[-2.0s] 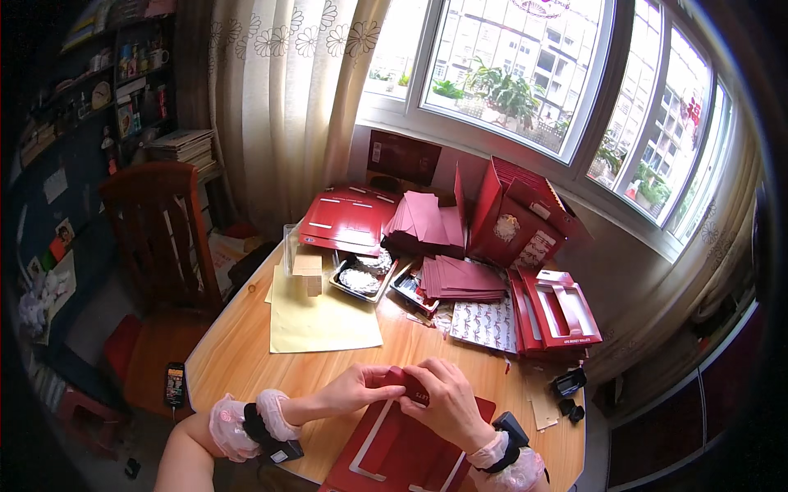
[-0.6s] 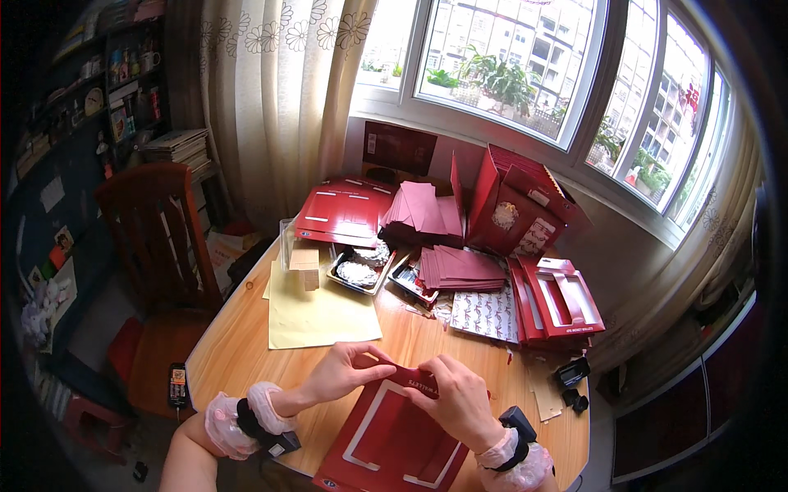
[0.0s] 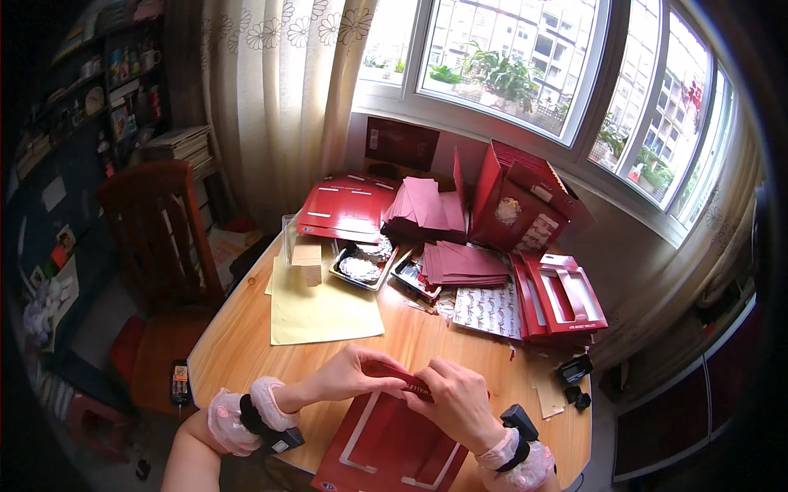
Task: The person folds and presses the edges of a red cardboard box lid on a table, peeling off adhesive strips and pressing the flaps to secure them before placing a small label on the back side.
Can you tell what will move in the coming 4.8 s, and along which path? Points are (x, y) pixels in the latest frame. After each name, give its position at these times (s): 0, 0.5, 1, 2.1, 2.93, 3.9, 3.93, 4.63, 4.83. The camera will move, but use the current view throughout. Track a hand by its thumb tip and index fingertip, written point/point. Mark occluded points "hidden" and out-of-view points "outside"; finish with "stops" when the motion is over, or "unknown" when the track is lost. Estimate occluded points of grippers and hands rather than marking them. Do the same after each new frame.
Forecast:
flat red cardboard money wallet box: (398, 438) (390, 426) (400, 431) (387, 437) (399, 445) (364, 443) (364, 443) (390, 444) (398, 436)
left hand: (398, 379)/(405, 369) (384, 364)/(389, 357) (379, 367)/(384, 362) (396, 383)/(396, 370) (399, 382)/(392, 381) (393, 384)/(391, 379) (392, 383)/(391, 378) (379, 383)/(368, 378) (371, 374)/(365, 369)
right hand: (407, 392)/(424, 380) (432, 392)/(443, 364) (437, 389)/(441, 371) (437, 388)/(444, 376) (435, 373)/(436, 373) (435, 394)/(436, 392) (434, 393)/(435, 391) (444, 390)/(446, 390) (455, 383)/(457, 385)

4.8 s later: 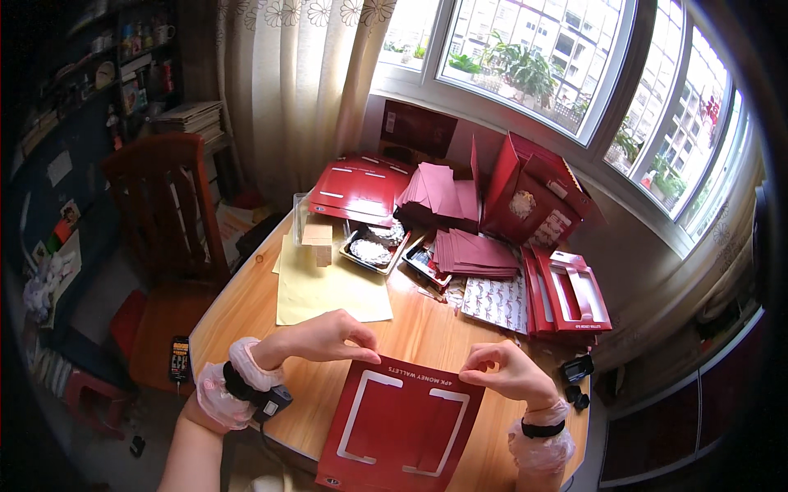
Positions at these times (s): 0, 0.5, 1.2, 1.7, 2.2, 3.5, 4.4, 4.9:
flat red cardboard money wallet box: (401, 424) (416, 406) (405, 378) (409, 368) (413, 377) (433, 419) (432, 427) (426, 428)
left hand: (378, 359)/(372, 353) (377, 313)/(377, 314) (377, 309)/(381, 290) (371, 298)/(373, 279) (380, 309)/(381, 290) (405, 358)/(414, 335) (409, 370)/(418, 343) (405, 371)/(410, 350)
right hand: (462, 373)/(463, 375) (483, 360)/(485, 361) (486, 335)/(483, 337) (484, 337)/(487, 326) (489, 332)/(491, 324) (443, 366)/(424, 331) (453, 380)/(431, 345) (446, 384)/(426, 348)

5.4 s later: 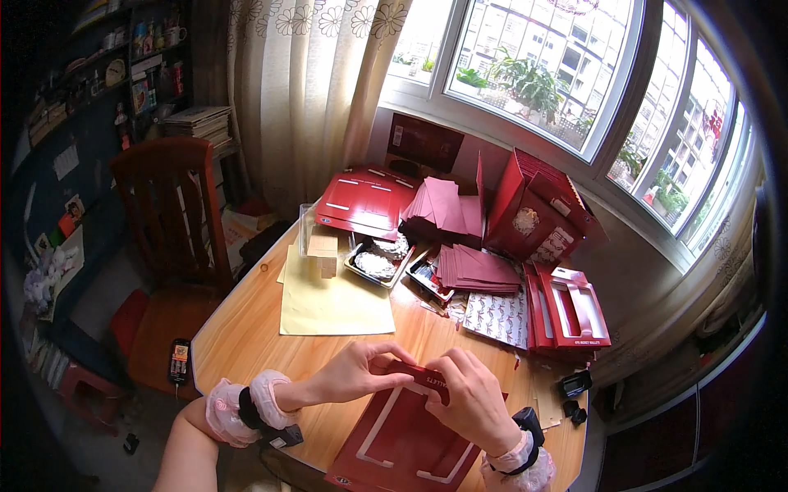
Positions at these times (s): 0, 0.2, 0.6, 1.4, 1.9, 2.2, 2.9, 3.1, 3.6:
flat red cardboard money wallet box: (412, 434) (410, 435) (406, 439) (390, 436) (389, 436) (387, 439) (382, 425) (385, 425) (379, 428)
left hand: (405, 378)/(413, 365) (403, 377)/(412, 364) (409, 383)/(416, 368) (404, 381)/(409, 366) (401, 381)/(408, 369) (404, 382)/(411, 370) (391, 364)/(398, 353) (392, 364)/(400, 353) (392, 379)/(404, 365)
right hand: (436, 390)/(432, 366) (432, 390)/(434, 370) (423, 394)/(430, 377) (419, 389)/(428, 374) (415, 389)/(420, 374) (413, 390)/(415, 371) (436, 391)/(437, 368) (436, 393)/(434, 369) (429, 397)/(426, 371)

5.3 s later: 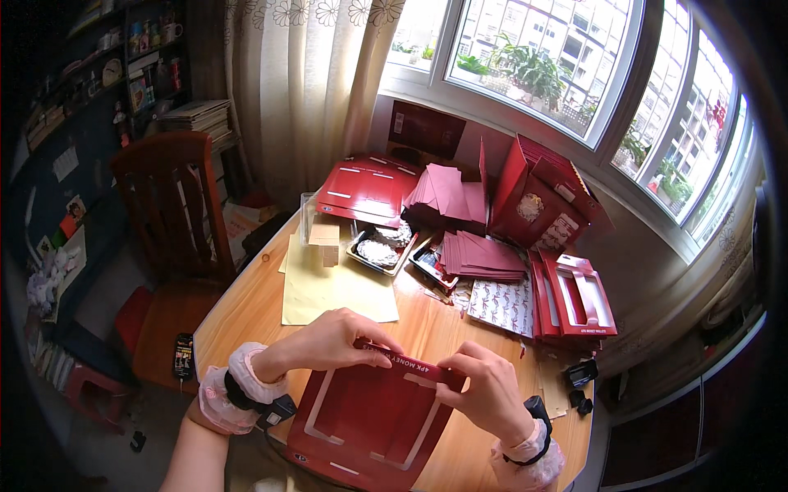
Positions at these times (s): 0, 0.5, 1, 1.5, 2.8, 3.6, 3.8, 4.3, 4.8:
flat red cardboard money wallet box: (373, 417) (384, 427) (378, 423) (376, 418) (423, 399) (421, 395) (419, 386) (411, 387) (413, 392)
left hand: (391, 363)/(399, 350) (421, 374)/(424, 359) (414, 363)/(416, 356) (411, 355)/(413, 349) (386, 326)/(396, 314) (395, 319)/(402, 314) (394, 314)/(400, 305) (395, 312)/(402, 309) (398, 316)/(405, 315)
right hand: (442, 381)/(444, 367) (445, 377)/(444, 363) (435, 366)/(434, 360) (432, 355)/(429, 353) (497, 339)/(490, 334) (493, 333)/(487, 327) (489, 331)/(484, 325) stops

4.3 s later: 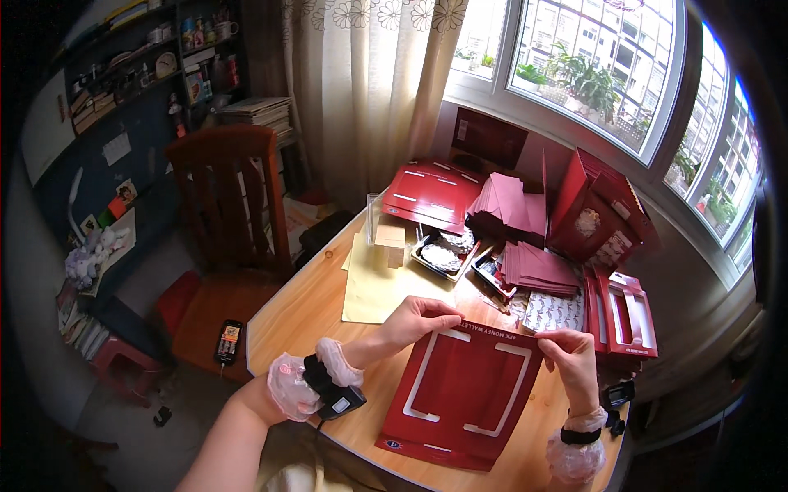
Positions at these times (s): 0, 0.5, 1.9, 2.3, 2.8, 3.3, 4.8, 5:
flat red cardboard money wallet box: (462, 392) (463, 397) (453, 397) (445, 403) (467, 390) (467, 390) (511, 314) (452, 387)
left hand: (455, 317)/(463, 315) (458, 322)/(464, 321) (443, 326)/(446, 335) (439, 326)/(443, 336) (441, 328)/(451, 340) (441, 327)/(450, 339) (450, 310)/(461, 313) (423, 322)/(430, 332)
right hand: (541, 338)/(537, 334) (543, 339)/(538, 338) (523, 338)/(523, 349) (522, 339)/(522, 351) (522, 340)/(519, 352) (520, 342)/(517, 352) (477, 408)/(466, 394) (521, 437)/(503, 424)

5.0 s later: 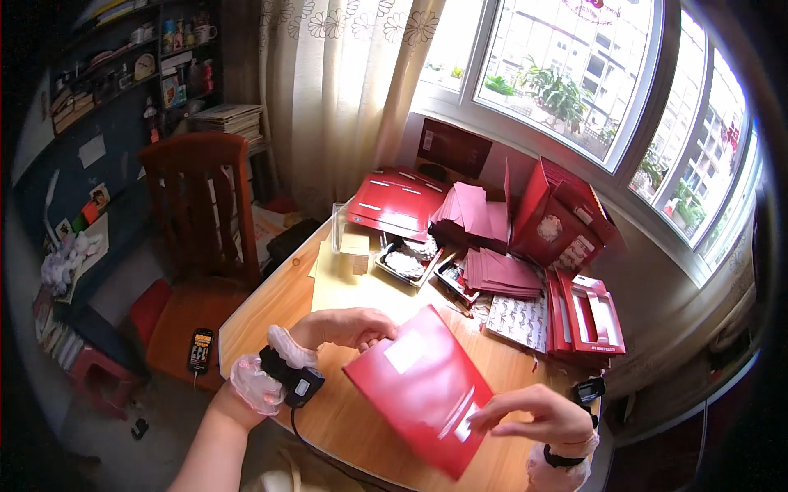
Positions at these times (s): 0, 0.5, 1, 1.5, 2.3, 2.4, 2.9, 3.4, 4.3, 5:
flat red cardboard money wallet box: (422, 389) (415, 418) (442, 390) (448, 394) (445, 415) (443, 413) (433, 414) stops
yellow sticker backing sheet: (363, 293) (363, 293) (363, 293) (363, 293) (363, 293) (363, 293) (363, 293) (381, 300) (370, 298) (371, 298)
left hand: (391, 327)/(398, 337) (417, 356)/(413, 363) (408, 334)/(417, 317) (402, 334)/(409, 318) (398, 325)/(398, 324) (363, 288)/(358, 285) (333, 279)/(310, 260) (342, 303)/(325, 267) (351, 302)/(348, 278) (358, 299)/(352, 271)
right hand: (492, 432)/(473, 420) (461, 358)/(455, 348) (494, 354)/(494, 347) (500, 350)/(501, 344) (493, 364)/(492, 366) (492, 365)/(492, 367) (501, 348)/(502, 347) (421, 324)/(420, 322) (371, 299)/(368, 296) (367, 302)/(366, 299)

